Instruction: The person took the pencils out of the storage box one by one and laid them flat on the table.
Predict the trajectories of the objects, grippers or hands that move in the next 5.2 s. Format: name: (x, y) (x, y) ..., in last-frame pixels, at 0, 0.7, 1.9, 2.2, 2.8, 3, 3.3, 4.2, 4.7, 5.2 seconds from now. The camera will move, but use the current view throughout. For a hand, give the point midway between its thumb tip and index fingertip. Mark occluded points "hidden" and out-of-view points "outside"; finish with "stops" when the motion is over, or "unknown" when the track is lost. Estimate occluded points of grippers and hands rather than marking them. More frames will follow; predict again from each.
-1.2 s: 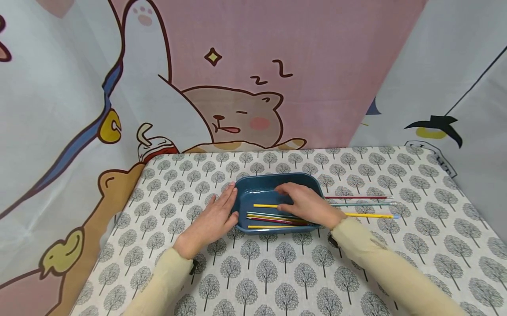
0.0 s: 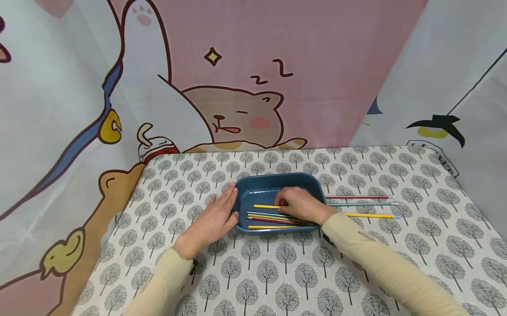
yellow pencil with blue eraser: (284, 207) (284, 207) (282, 197) (284, 194) (291, 194) (298, 193) (305, 193) (334, 202) (347, 209) (358, 216)
right hand: (283, 208) (283, 207) (281, 198) (283, 196) (293, 196) (299, 196) (306, 196) (335, 205) (347, 211) (357, 218)

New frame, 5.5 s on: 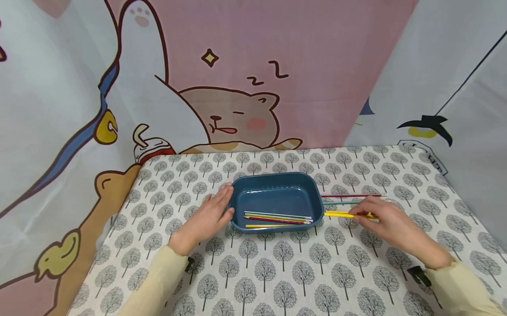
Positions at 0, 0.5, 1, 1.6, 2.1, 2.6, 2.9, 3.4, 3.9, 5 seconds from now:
right hand: (359, 219) (365, 221) (362, 221) (361, 223) (361, 223) (361, 224) (360, 224) (361, 224) (361, 224) (327, 195)

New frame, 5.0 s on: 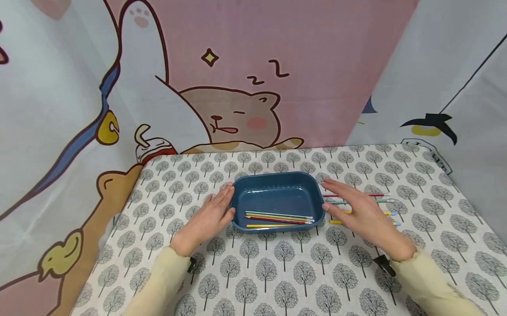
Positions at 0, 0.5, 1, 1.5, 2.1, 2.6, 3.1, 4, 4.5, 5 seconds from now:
teal striped pencil: (279, 214) (279, 214) (279, 214) (279, 214) (279, 214) (279, 215) (280, 215) (280, 211) (280, 206) (282, 203)
right hand: (329, 195) (292, 197) (278, 200) (273, 208) (273, 216) (274, 217) (276, 218) (276, 213) (276, 208) (279, 205)

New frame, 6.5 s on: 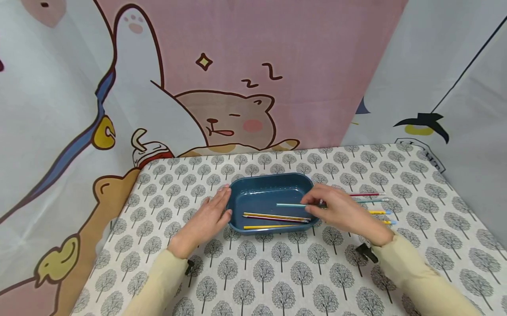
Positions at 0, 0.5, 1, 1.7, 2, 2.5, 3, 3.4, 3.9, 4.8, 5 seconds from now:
teal striped pencil: (311, 206) (323, 209) (334, 211) (350, 215) (357, 219) (364, 224) (364, 227) stops
right hand: (310, 208) (322, 210) (331, 213) (348, 218) (355, 222) (360, 225) (360, 230) stops

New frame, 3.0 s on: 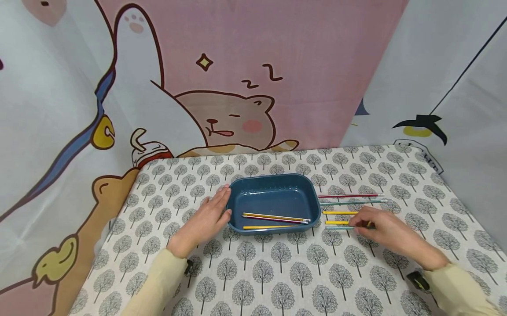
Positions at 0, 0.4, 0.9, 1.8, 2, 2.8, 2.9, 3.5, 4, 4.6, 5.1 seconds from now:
right hand: (359, 230) (358, 230) (359, 231) (359, 232) (359, 232) (356, 224) (353, 220) (319, 205) (285, 202) (271, 204) (270, 211)

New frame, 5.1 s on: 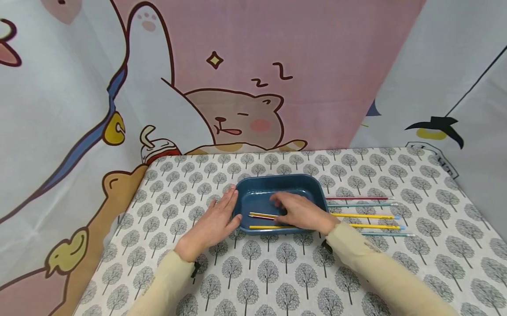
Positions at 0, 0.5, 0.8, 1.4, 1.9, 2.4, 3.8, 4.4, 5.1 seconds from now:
yellow striped pencil: (283, 217) (283, 217) (283, 216) (283, 216) (284, 214) (285, 209) (303, 208) (321, 214) (338, 220)
right hand: (277, 211) (278, 217) (279, 217) (281, 218) (282, 215) (282, 212) (302, 211) (322, 216) (338, 223)

